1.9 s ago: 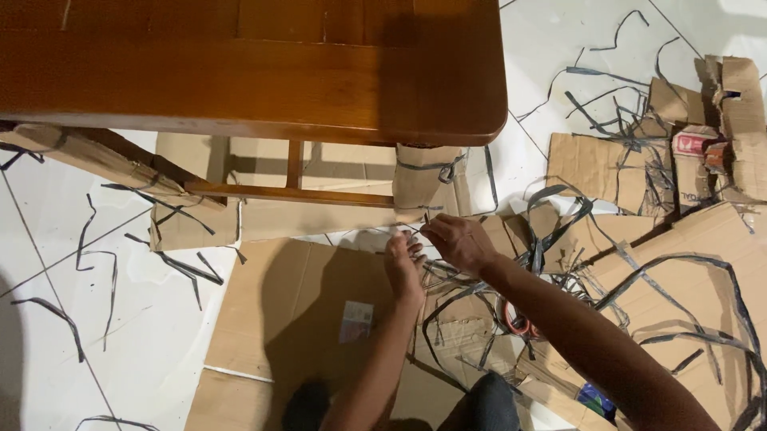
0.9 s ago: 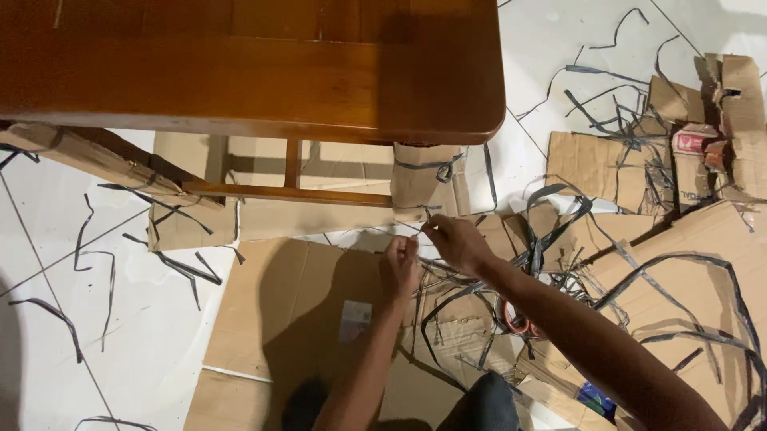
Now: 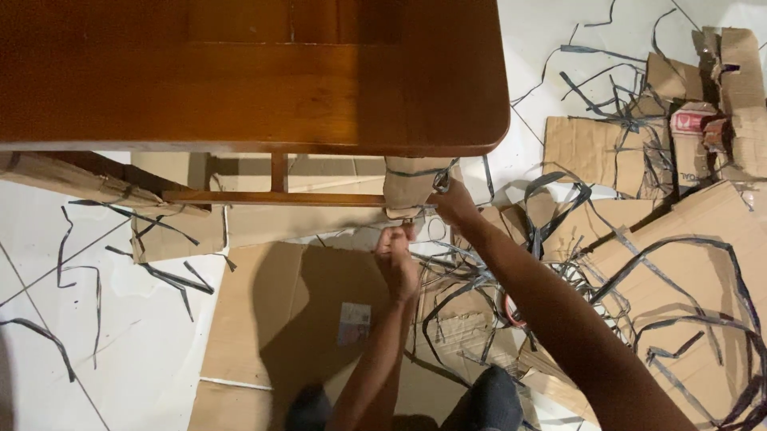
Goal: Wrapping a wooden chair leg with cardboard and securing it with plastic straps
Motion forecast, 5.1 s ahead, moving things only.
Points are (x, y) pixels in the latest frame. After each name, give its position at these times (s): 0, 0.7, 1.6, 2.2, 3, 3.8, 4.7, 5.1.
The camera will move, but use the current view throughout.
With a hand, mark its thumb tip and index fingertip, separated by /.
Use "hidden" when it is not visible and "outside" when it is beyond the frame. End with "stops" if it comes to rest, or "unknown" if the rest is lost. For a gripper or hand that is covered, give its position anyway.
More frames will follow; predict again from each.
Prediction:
left hand: (403, 230)/(413, 239) (397, 226)/(403, 246) (398, 227)/(400, 237) (406, 233)/(408, 250) (398, 231)/(406, 241) (402, 230)/(405, 228) (415, 221)/(414, 221) (415, 230)/(413, 226)
right hand: (421, 197)/(426, 194) (434, 167)/(441, 170) (439, 184)/(437, 195) (426, 168)/(424, 171) (425, 224)/(424, 222) stops

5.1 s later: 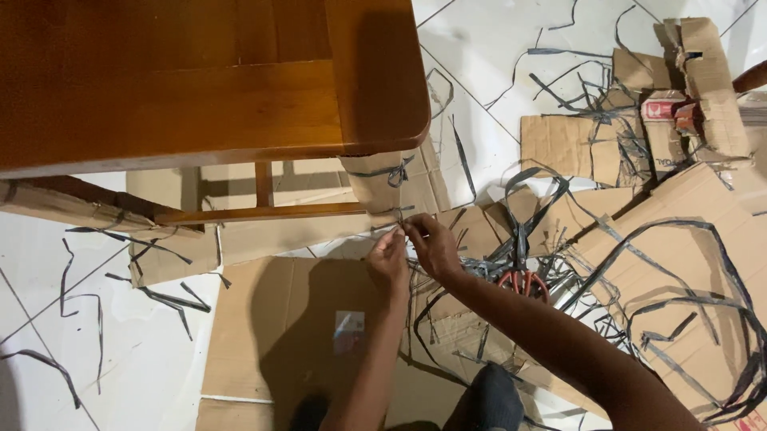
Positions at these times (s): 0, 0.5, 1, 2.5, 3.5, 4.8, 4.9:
short black plastic tie strap: (399, 223) (401, 221) (401, 220) (397, 219) (399, 219) (413, 214) (413, 214)
left hand: (401, 235)/(399, 231) (404, 244)/(400, 230) (400, 232)/(392, 226) (389, 227)/(386, 229) (402, 234)/(402, 238) (519, 252)/(517, 250) (533, 257)/(528, 253)
right hand: (406, 226)/(408, 224) (405, 230)/(401, 224) (404, 228)/(400, 225) (418, 201)/(425, 207) (398, 199)/(409, 174) (500, 254)/(495, 250) (505, 264)/(501, 259)

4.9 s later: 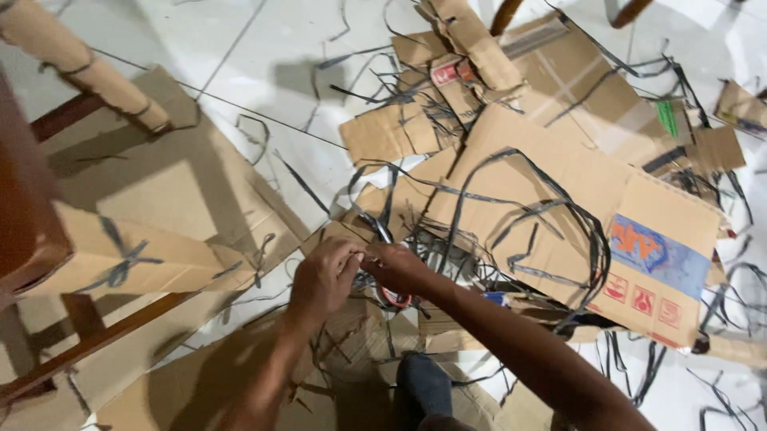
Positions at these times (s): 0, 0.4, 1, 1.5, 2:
long looped black plastic strap: (513, 152) (513, 152) (566, 207) (581, 222) (581, 222)
left hand: (359, 254)/(359, 251) (333, 305)/(332, 304) (375, 304)/(377, 302) (427, 346)/(445, 311) (431, 293)/(435, 291)
right hand: (363, 265)/(363, 260) (441, 269)/(437, 271) (481, 289)/(476, 281) (477, 351)/(476, 339) (523, 298)/(523, 277)

